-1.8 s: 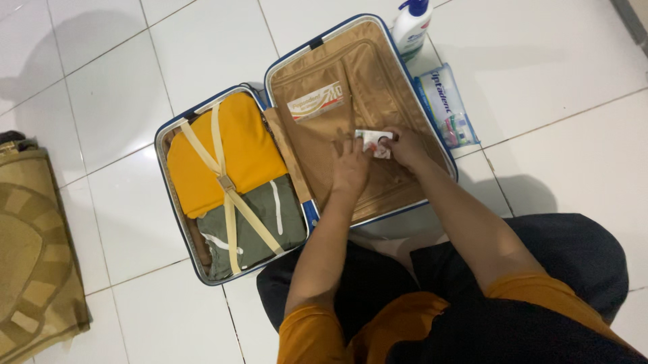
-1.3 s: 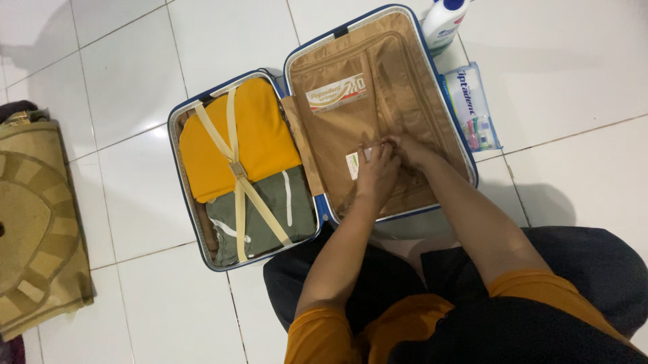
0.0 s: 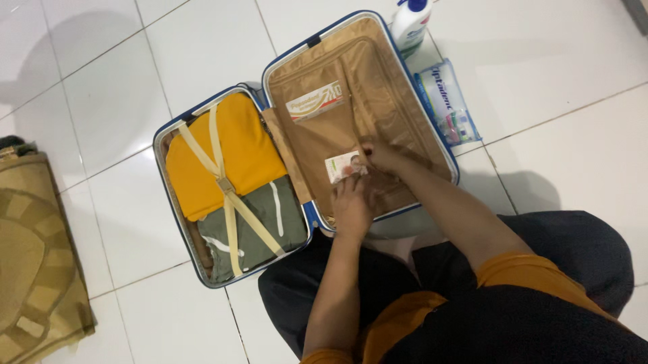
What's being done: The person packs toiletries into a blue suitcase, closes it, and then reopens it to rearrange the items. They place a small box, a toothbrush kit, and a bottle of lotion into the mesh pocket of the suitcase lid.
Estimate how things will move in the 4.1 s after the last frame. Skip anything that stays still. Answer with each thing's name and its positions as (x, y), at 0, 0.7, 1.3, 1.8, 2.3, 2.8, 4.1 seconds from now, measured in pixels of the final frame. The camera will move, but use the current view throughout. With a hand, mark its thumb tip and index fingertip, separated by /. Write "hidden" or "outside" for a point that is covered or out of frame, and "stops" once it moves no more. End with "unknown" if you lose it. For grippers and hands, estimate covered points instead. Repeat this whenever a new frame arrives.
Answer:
small white soap box: (345, 167) (344, 172) (343, 162) (375, 98) (373, 87) (367, 90) (362, 98)
left hand: (374, 193)/(366, 174) (374, 200)/(362, 169) (356, 187)/(330, 169) (371, 188)/(350, 160) (382, 190)/(365, 166) (383, 177)/(381, 154) (360, 164)/(363, 154)
right hand: (354, 162)/(351, 155) (361, 155)/(355, 149) (367, 161)/(343, 143) (377, 118)/(391, 82) (378, 107)/(388, 76) (372, 109)/(381, 77) (364, 116)/(383, 87)

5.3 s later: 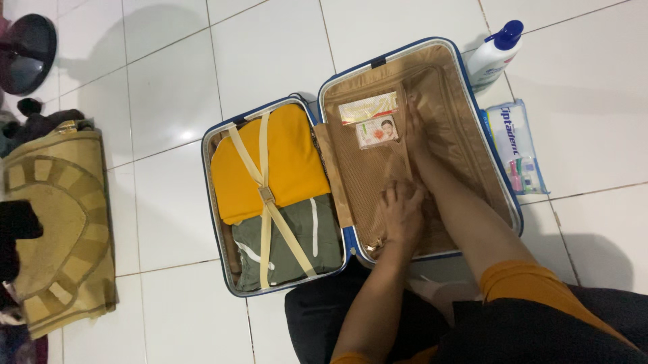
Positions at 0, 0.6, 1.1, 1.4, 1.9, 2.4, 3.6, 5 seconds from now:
Ciptadent toothbrush kit pouch: (515, 149) (515, 149) (515, 149) (515, 149) (507, 141) (518, 129) (409, 161) (376, 185)
right hand: (406, 110)/(404, 93) (400, 116)/(402, 94) (419, 135)/(422, 112) (534, 123)/(546, 119) (498, 155)/(521, 153) (533, 138)/(535, 124) (416, 164)/(415, 156) (413, 164)/(407, 160)

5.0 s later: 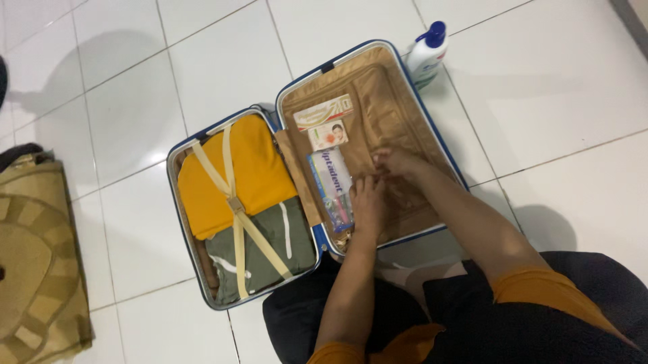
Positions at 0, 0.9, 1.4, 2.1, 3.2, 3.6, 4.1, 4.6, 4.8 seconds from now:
white bottle with blue pump: (426, 57) (438, 52) (428, 126) (380, 152) (368, 156) (363, 156) (364, 153) stops
left hand: (382, 193)/(384, 182) (390, 190)/(393, 181) (389, 190)/(389, 180) (395, 189)/(392, 184) (406, 195)/(401, 180) (402, 192)/(400, 178) (388, 186)/(381, 162) (393, 185)/(382, 162) (395, 185)/(381, 159)
right hand: (378, 162)/(372, 159) (431, 69)/(453, 45) (414, 117)/(422, 100) (374, 138)/(372, 137) (377, 149)/(378, 142) (373, 144)/(371, 133) (375, 150)/(374, 135) (379, 157)/(380, 156) (381, 155)/(381, 149)

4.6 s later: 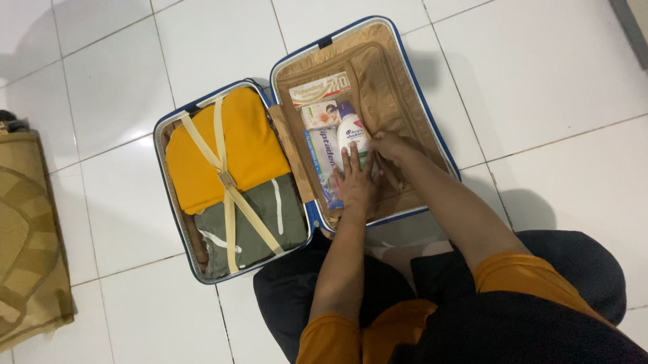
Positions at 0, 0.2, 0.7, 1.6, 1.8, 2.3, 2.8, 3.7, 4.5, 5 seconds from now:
blue hard-shell suitcase: (299, 153) (299, 153) (299, 153) (299, 153) (299, 153) (299, 153) (299, 153) (299, 153) (299, 153) (304, 166)
left hand: (381, 172)/(372, 148) (383, 172)/(371, 145) (390, 179)/(376, 148) (394, 182)/(376, 149) (394, 182)/(375, 149) (396, 185)/(377, 148) (399, 188)/(377, 148) (396, 191)/(373, 150) (402, 190)/(382, 160) (407, 225)/(405, 198)
right hand: (368, 144)/(369, 143) (370, 142)/(370, 136) (380, 141)/(386, 129) (396, 182)/(399, 180) (396, 182)/(397, 181) (404, 189)/(404, 184) (400, 187)/(399, 182) (357, 70)/(355, 64) (408, 146)/(404, 132) (438, 155)/(448, 146)

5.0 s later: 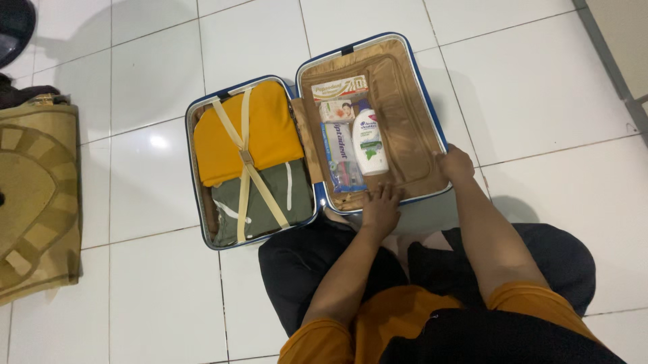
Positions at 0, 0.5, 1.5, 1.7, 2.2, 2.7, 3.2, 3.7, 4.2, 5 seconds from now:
blue hard-shell suitcase: (314, 145) (327, 144) (369, 127) (398, 121) (403, 118) (383, 103) (365, 109) (356, 114) (356, 115) (357, 122)
left hand: (399, 213)/(401, 188) (381, 210)/(385, 185) (424, 197)/(424, 175) (451, 198)/(450, 171) (444, 200)/(449, 162) (307, 147)/(338, 134) (287, 176)/(299, 167) (271, 180)/(285, 183) (296, 163)/(296, 169) (292, 170)/(302, 175)
right hand: (435, 153)/(444, 147) (458, 148)/(464, 147) (537, 113)/(549, 112) (579, 100)/(601, 85) (461, 104)/(475, 104) (323, 174)/(321, 146) (358, 201)/(352, 183) (431, 140)/(424, 133) (426, 144)/(427, 135) (429, 153)/(435, 144)

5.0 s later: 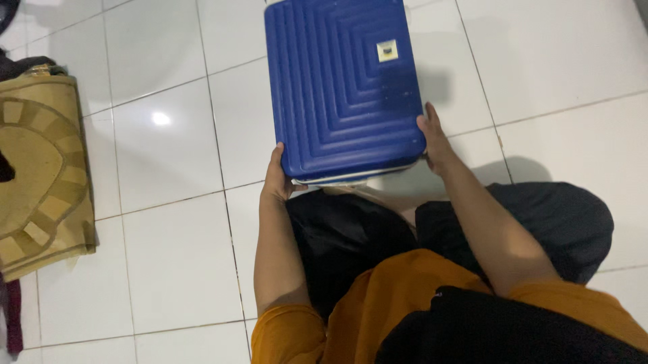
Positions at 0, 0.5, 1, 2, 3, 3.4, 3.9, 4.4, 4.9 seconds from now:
blue hard-shell suitcase: (344, 86) (339, 77) (340, 79) (347, 62) (337, 64) (335, 64) (343, 62) (362, 64) (371, 61)
left hand: (279, 142)/(292, 147) (279, 137)/(291, 142) (277, 136)/(288, 141) (305, 126)/(320, 127) (367, 155)/(370, 148) (365, 152)/(373, 148) (376, 156)/(385, 150) (338, 155)/(350, 150) (361, 154)/(376, 142)
right hand: (420, 114)/(429, 104) (421, 140)/(417, 139) (419, 166)/(420, 169) (443, 128)/(444, 128) (446, 126)/(439, 123) (427, 144)/(430, 147) (366, 165)/(368, 165) (432, 130)/(433, 129) (397, 168)/(398, 168)

